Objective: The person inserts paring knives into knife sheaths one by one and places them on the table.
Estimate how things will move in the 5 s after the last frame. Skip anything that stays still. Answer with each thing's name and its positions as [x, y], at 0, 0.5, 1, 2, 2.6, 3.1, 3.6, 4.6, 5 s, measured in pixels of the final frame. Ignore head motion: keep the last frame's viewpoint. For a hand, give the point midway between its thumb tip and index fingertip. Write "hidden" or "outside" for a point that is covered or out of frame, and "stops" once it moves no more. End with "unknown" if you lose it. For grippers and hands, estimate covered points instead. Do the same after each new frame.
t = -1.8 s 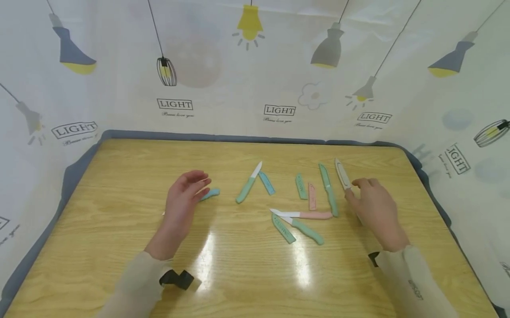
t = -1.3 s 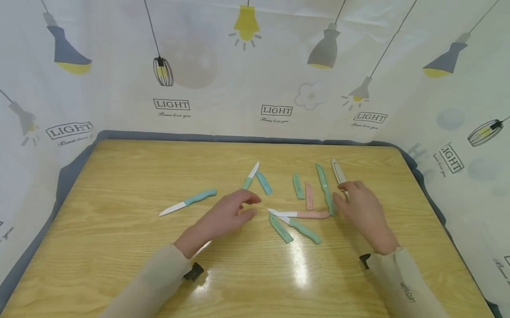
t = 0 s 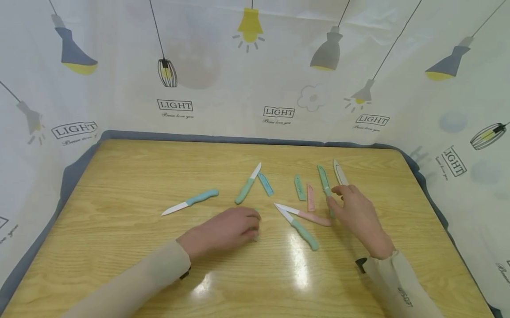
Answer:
green knife sheath: [255, 231] [256, 224] [259, 219] [245, 196] [232, 200] [229, 201] [230, 202] [231, 195] [235, 195]
green-handled paring knife: [297, 226] [297, 226] [297, 226] [297, 226] [297, 226] [297, 226] [296, 225] [285, 223] [281, 223]
left hand: [259, 230] [261, 218] [250, 218] [250, 197] [239, 193] [235, 192] [235, 192] [235, 186] [238, 186]
right hand: [327, 193] [326, 194] [327, 194] [319, 197] [311, 203] [298, 219] [298, 226] [283, 222] [275, 224]

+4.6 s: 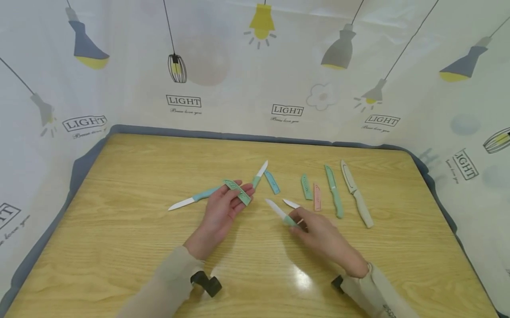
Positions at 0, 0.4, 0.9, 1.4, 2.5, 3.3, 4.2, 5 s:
green knife sheath: [237, 192] [241, 193] [243, 194] [245, 193] [248, 197] [250, 198] [257, 204] [277, 191]
green-handled paring knife: [291, 222] [287, 222] [281, 221] [279, 221] [276, 221] [273, 222] [272, 221] [292, 210]
left hand: [241, 183] [244, 184] [246, 184] [248, 185] [254, 190] [251, 185] [256, 189] [246, 188]
right hand: [289, 220] [281, 222] [279, 221] [277, 221] [272, 220] [271, 222] [268, 221] [290, 208]

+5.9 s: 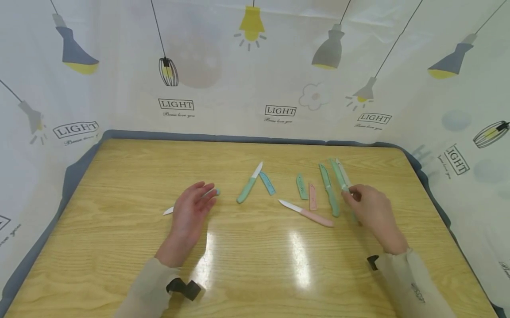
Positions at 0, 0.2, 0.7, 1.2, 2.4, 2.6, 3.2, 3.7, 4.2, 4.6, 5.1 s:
green-handled paring knife: [347, 192] [349, 191] [341, 188] stops
blue knife sheath: [268, 183] [268, 183] [268, 183] [268, 183] [268, 183] [268, 183] hidden hidden hidden [275, 182] [256, 180]
green-handled paring knife: [250, 183] [250, 183] [250, 183] [250, 183] [250, 183] [250, 183] [250, 183] [254, 173] [248, 177] [253, 174] [259, 174]
left hand: [207, 184] [206, 185] [203, 186] [205, 188] [252, 178] [262, 179] [274, 182] [271, 181] [267, 179] [267, 184] [261, 183]
right hand: [342, 191] [343, 190] [339, 194] [336, 193] [334, 193] [334, 194] [332, 197] [330, 198] [329, 199] [328, 200] [325, 199]

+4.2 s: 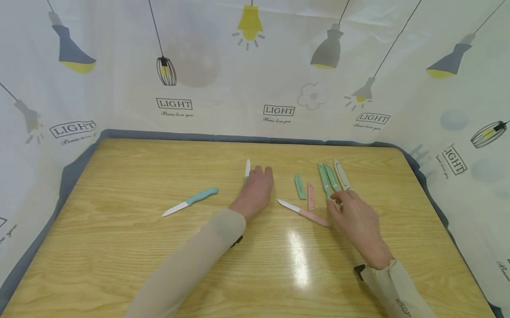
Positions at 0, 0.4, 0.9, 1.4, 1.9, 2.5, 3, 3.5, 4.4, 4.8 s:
blue knife sheath: hidden [273, 182] [255, 180] [209, 176] [170, 169] [157, 173] [156, 175] [156, 175] [177, 173] [207, 173]
blue-handled paring knife: [190, 201] [190, 201] [190, 201] [190, 201] [190, 201] [190, 201] [190, 201] [196, 209] [237, 216] [261, 216]
green-handled paring knife: [246, 178] [251, 174] [257, 174] [249, 182] stops
left hand: [265, 178] [266, 184] [259, 183] [219, 168] [180, 161] [167, 164] [166, 166] [166, 166] [187, 163] [214, 165]
right hand: [328, 199] [326, 200] [323, 199] [303, 199] [260, 202] [213, 201] [195, 196] [201, 208] [237, 215] [258, 217]

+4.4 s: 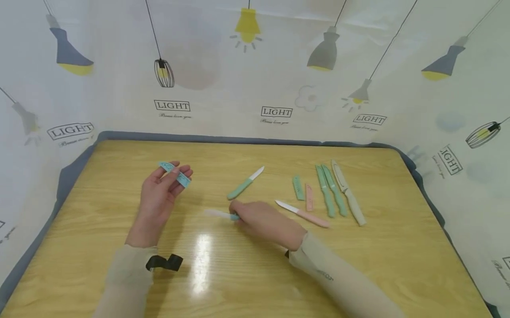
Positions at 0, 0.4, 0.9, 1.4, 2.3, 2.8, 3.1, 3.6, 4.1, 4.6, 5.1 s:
blue knife sheath: [175, 174] [205, 174] [224, 184] [233, 190] [241, 197] [239, 196] [245, 201] [249, 202] [250, 204] [265, 201] [316, 183]
blue-handled paring knife: [234, 217] [258, 217] [269, 222] [270, 224] [267, 224] [265, 222] [265, 222] [267, 221] [268, 223] [280, 219] [327, 202]
left hand: [185, 165] [212, 166] [230, 176] [238, 183] [247, 190] [244, 188] [250, 191] [253, 192] [253, 194] [258, 193] [228, 184]
right hand: [235, 216] [256, 217] [265, 221] [266, 222] [263, 222] [264, 222] [264, 221] [263, 218] [264, 218] [278, 218] [322, 202]

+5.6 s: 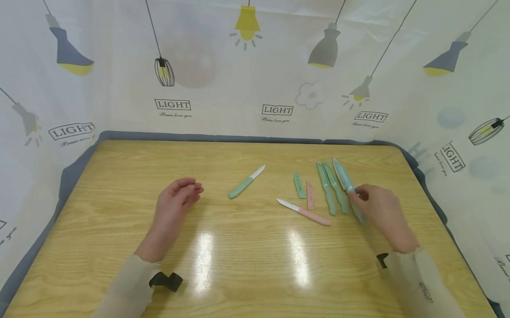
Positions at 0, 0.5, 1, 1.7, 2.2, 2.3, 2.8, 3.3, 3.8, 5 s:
blue knife sheath: [343, 176] [354, 174] stops
blue-handled paring knife: [353, 193] [363, 189] stops
green knife sheath: [300, 185] [300, 185] [300, 185] [300, 185] [300, 185] [300, 185] [300, 185] [301, 187] [295, 189] [286, 179]
left hand: [199, 182] [188, 184] [187, 184] [203, 179] [256, 168] [264, 169] [288, 176] [296, 178] [292, 181] [285, 178]
right hand: [347, 192] [357, 188] [357, 191] [359, 190] [356, 189] [355, 190] [351, 193] [349, 195] stops

